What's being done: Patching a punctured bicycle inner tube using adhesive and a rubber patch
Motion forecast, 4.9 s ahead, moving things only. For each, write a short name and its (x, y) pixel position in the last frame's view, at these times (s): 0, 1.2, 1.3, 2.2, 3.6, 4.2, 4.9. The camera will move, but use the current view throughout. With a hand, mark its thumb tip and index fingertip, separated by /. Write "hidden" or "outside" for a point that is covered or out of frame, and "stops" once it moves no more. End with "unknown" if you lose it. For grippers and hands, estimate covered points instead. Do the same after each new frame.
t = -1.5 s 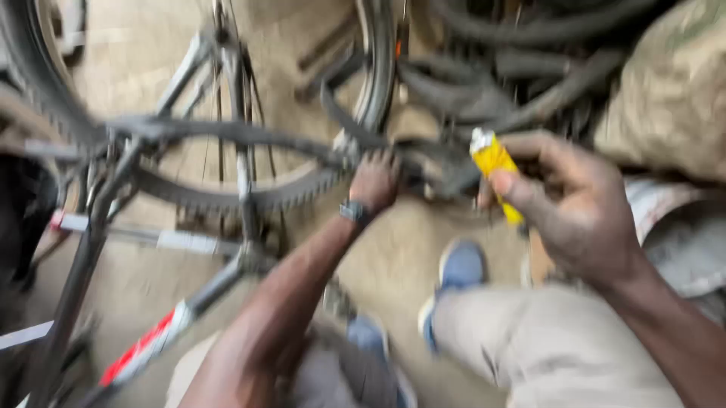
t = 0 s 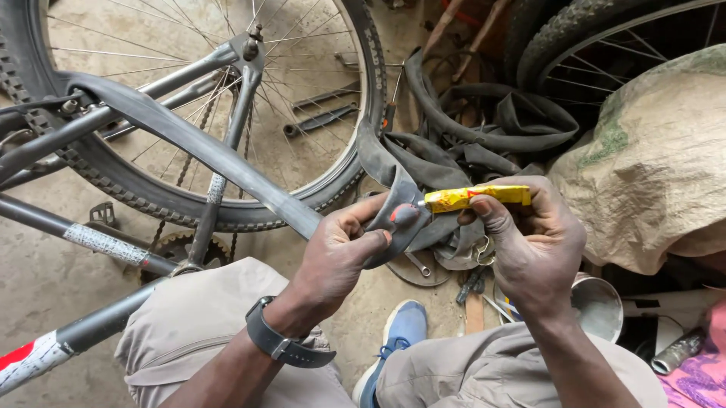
yellow glue tube: (474, 197) (453, 203) (453, 200) (457, 198) (429, 197) (413, 209) (424, 209)
grey inner tube with red-edged patch: (397, 221) (391, 228) (392, 229) (372, 222) (375, 220) (373, 228) (369, 221)
left hand: (391, 240)/(412, 191) (404, 235)/(417, 202) (401, 238)/(416, 204) (362, 247)/(385, 196) (371, 245)/(389, 191) (366, 245)/(384, 193) (359, 242)/(369, 190)
right hand: (477, 200)/(488, 192) (448, 207)/(461, 192) (451, 203)/(461, 190) (458, 217)/(447, 177) (424, 215)/(425, 191) (413, 221)/(415, 197) (426, 223)/(431, 197)

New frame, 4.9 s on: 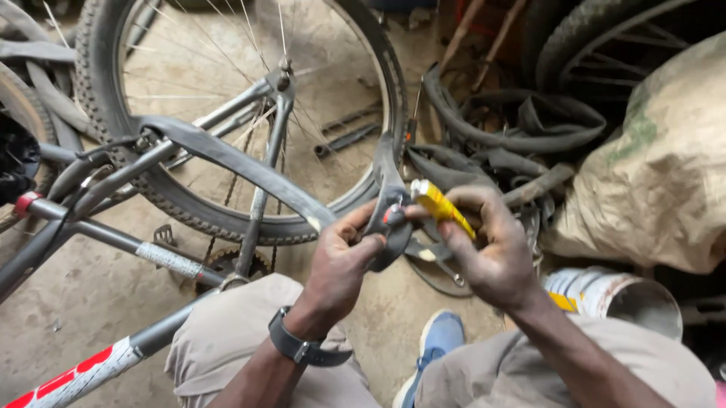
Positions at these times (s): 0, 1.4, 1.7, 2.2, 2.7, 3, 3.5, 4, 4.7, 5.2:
yellow glue tube: (442, 207) (451, 212) (448, 213) (457, 208) (452, 210) (441, 212) (466, 198) (437, 199) (431, 201) (422, 197)
grey inner tube with red-edged patch: (392, 222) (396, 229) (395, 229) (393, 228) (385, 224) (381, 222) (382, 221) (384, 221) (382, 227) (376, 226)
left hand: (384, 241)/(391, 194) (389, 243)/(399, 199) (390, 245)/(399, 200) (388, 245)/(397, 202) (381, 243)/(398, 200) (377, 239)/(389, 197) (376, 243)/(387, 198) (376, 243)/(386, 196) (380, 249)/(390, 196) (367, 249)/(376, 196)
right hand: (445, 220)/(448, 196) (456, 210)/(454, 196) (455, 210)/(451, 198) (461, 207)/(461, 193) (461, 224)/(474, 207) (449, 221)/(436, 200) (470, 215)/(468, 195) (440, 210)/(434, 190) (431, 209)/(431, 184) (422, 208)/(421, 183)

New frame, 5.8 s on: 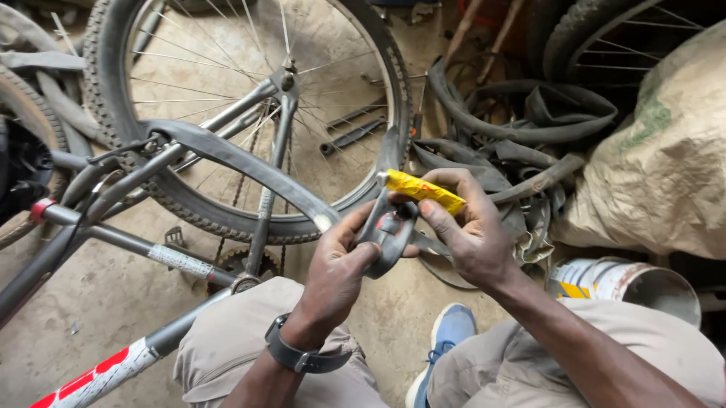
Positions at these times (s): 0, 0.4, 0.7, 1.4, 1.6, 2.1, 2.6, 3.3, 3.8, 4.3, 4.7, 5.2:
yellow glue tube: (423, 190) (442, 179) (433, 189) (443, 181) (445, 170) (426, 186) (437, 180) (444, 210) (434, 222) (439, 197) stops
grey inner tube with red-edged patch: (387, 228) (382, 227) (383, 229) (373, 222) (375, 222) (379, 224) (375, 221) (363, 219) (363, 223) (375, 232) stops
left hand: (379, 253)/(390, 195) (373, 250)/(384, 188) (372, 253)/(387, 191) (361, 244)/(369, 185) (363, 244)/(372, 187) (366, 248)/(377, 192) (363, 243)/(371, 186) (366, 230)/(358, 176) (369, 238)/(362, 179) (377, 249)/(373, 188) stops
right hand: (426, 200)/(424, 176) (448, 184)/(445, 168) (436, 191)/(431, 177) (451, 181)/(443, 168) (456, 184)/(450, 164) (439, 194)/(430, 179) (446, 188)/(435, 174) (454, 198)/(444, 203) (439, 211)/(429, 198) (448, 194)/(445, 193) (445, 198)/(444, 197) (448, 193)/(446, 193)

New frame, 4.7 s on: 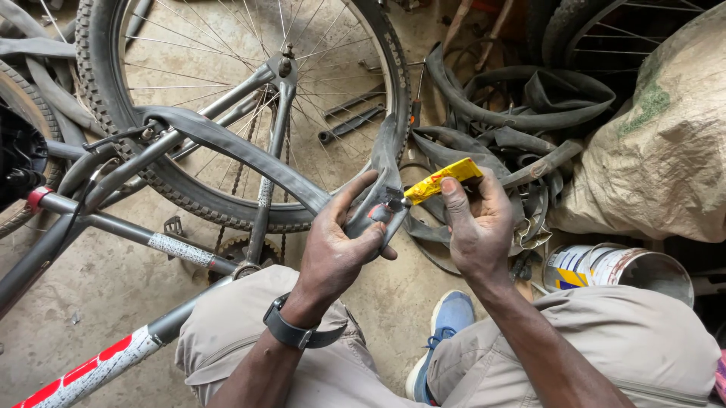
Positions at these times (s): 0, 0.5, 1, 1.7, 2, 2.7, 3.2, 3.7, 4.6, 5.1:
yellow glue tube: (442, 180) (444, 176) (442, 176) (422, 178) (418, 177) (406, 189) (402, 195) (405, 197) (409, 200) (417, 200)
grey inner tube with red-edged patch: (378, 214) (377, 214) (372, 207) (367, 206) (367, 206) (369, 213) (365, 216) (365, 215) (366, 212) (358, 210)
left hand: (379, 229)/(373, 172) (378, 228)/(374, 172) (373, 220)/(371, 166) (369, 219)/(367, 171) (368, 220)/(368, 171) (375, 225)/(379, 176) (382, 225)/(384, 176) (381, 227)/(380, 178) (370, 226)/(369, 177) (373, 211)/(365, 183)
right hand: (448, 179)/(447, 178) (451, 174)/(449, 174) (449, 187)/(446, 163) (427, 186)/(427, 175) (422, 186)/(423, 174) (410, 202)/(410, 182) (403, 200)/(403, 179) (406, 204)/(408, 184) (411, 209)/(415, 194) (420, 210)/(419, 191)

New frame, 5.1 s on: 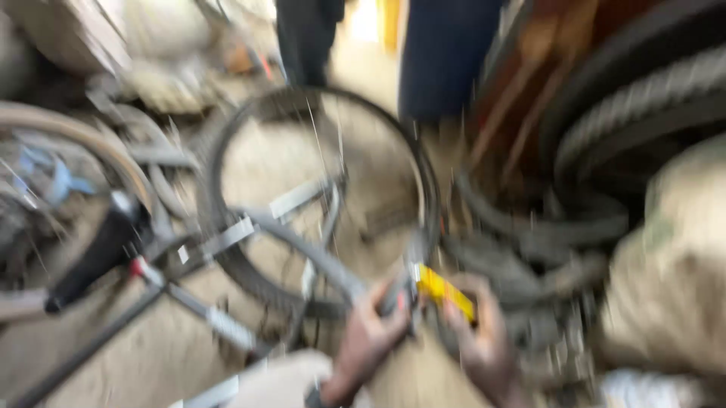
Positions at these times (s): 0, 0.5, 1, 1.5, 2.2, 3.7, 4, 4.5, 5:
yellow glue tube: (445, 291) (449, 267) (477, 246) (471, 233) (484, 252) (418, 320) (398, 331) (367, 339) (361, 326)
grey inner tube with red-edged patch: (391, 297) (399, 279) (371, 256) (317, 275) (299, 290) stops
left hand: (407, 298)/(400, 273) (399, 296)/(402, 254) (364, 267)/(368, 241) (305, 291)/(315, 268) (258, 296)/(248, 271) (428, 335)/(412, 306) (406, 343)/(393, 312) (373, 353)/(363, 322) (368, 343)/(360, 310)
right hand: (448, 300)/(447, 283) (450, 276)/(448, 270) (486, 256)/(484, 248) (481, 246)/(480, 239) (493, 260)/(471, 258) (308, 294)/(302, 294) (302, 288)/(295, 287) (297, 290)/(290, 287) (331, 249)/(327, 247)

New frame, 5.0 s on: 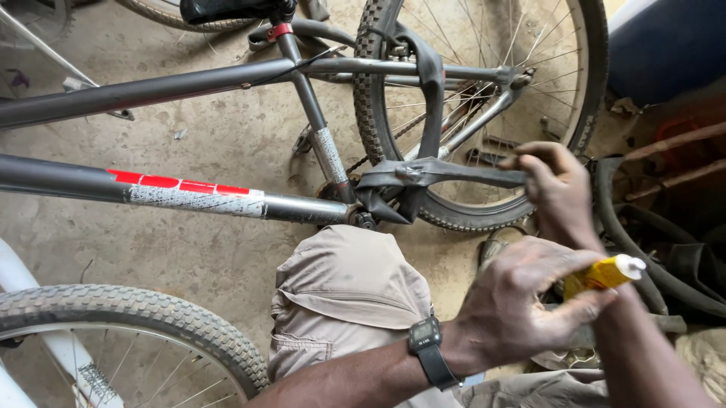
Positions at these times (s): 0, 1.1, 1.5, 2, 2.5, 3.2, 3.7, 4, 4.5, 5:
yellow glue tube: (601, 275) (627, 203) (506, 184) (467, 185) (456, 180) (452, 181) (448, 178) (451, 183) (457, 179) (436, 171)
left hand: (610, 299)/(605, 256) (415, 150)/(410, 150) (413, 159)/(412, 161) (418, 160)/(416, 167) (419, 158)/(419, 165) (421, 161)/(419, 168) (420, 162)/(419, 169) (419, 162)/(417, 169) (416, 162)/(415, 170) (411, 162)/(412, 170)
right hand: (522, 159)/(519, 154) (638, 215)/(612, 212) (516, 181)/(509, 181) (469, 178)/(468, 176) (458, 174)/(457, 173) (454, 176)/(453, 177) (450, 175)/(449, 176) (453, 177)/(451, 178) (460, 180)/(461, 174) (444, 177)/(444, 166)

